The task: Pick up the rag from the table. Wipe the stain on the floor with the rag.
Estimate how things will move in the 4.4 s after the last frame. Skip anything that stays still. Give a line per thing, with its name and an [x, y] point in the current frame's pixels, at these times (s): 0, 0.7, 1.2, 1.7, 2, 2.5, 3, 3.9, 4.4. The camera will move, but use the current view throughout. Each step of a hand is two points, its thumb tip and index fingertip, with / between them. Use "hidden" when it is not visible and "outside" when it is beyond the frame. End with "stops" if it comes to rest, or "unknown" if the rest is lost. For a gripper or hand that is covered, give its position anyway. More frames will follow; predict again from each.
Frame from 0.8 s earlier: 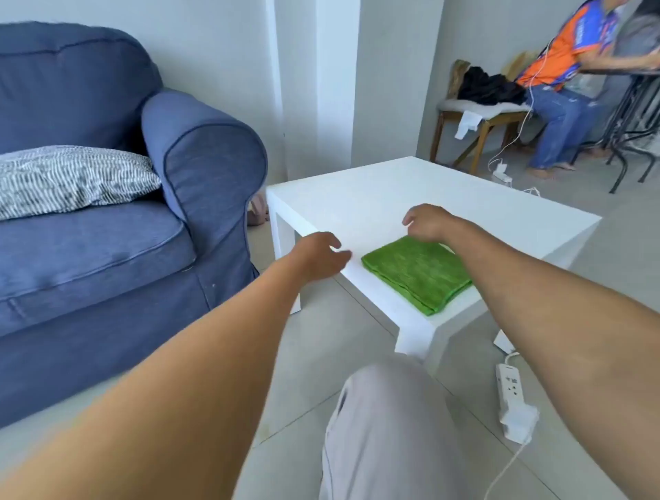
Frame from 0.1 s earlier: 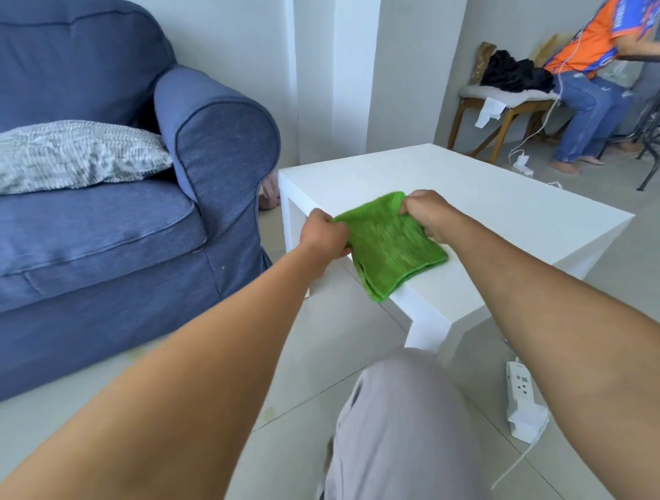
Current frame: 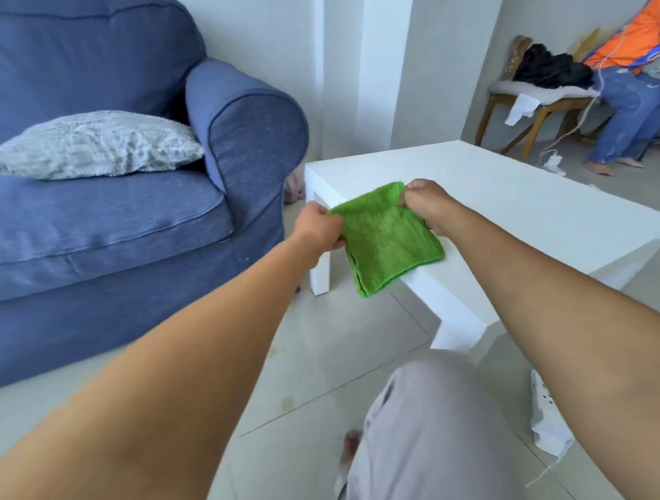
green folded rag: [384, 238] [212, 408] [215, 437] [193, 437] [146, 392] [186, 350] [231, 435] [289, 411] [272, 337]
left hand: [335, 218]/[332, 217] [165, 392]/[157, 393] [129, 421]/[117, 425] [123, 453]/[109, 442] [121, 455]/[109, 443] [123, 456]/[112, 443] [123, 453]/[110, 442] [164, 430]/[157, 415] [163, 431]/[155, 417]
right hand: [400, 204]/[396, 199] [237, 376]/[230, 366] [200, 428]/[207, 402] [163, 456]/[155, 434] [117, 406]/[119, 384] [159, 359]/[165, 342] [198, 445]/[205, 420] [255, 409]/[275, 389] [245, 336]/[262, 321]

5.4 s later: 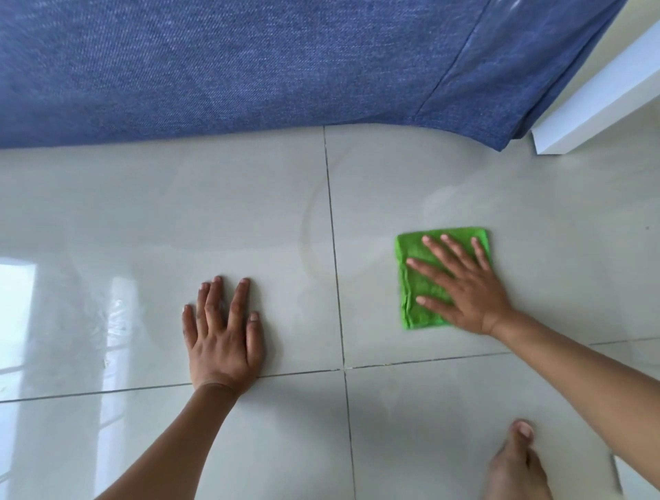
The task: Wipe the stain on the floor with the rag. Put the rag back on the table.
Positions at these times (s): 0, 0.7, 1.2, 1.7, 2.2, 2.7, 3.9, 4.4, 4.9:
green folded rag: [445, 276] [318, 265] [437, 227] [403, 346] [483, 223] [253, 189] [228, 423] [191, 415] hidden
left hand: [250, 316]/[239, 281] [250, 316]/[237, 282] [249, 313]/[238, 280] [248, 314]/[237, 279] [220, 320]/[194, 285] [142, 338]/[107, 316] [158, 410]/[177, 385] outside/[45, 371] unknown
right hand: [417, 294]/[408, 253] [295, 293]/[281, 256] [405, 240]/[406, 203] [367, 356]/[381, 315] [455, 203]/[483, 190] [213, 197]/[221, 164] [258, 371]/[251, 357] [314, 343]/[255, 304] unknown

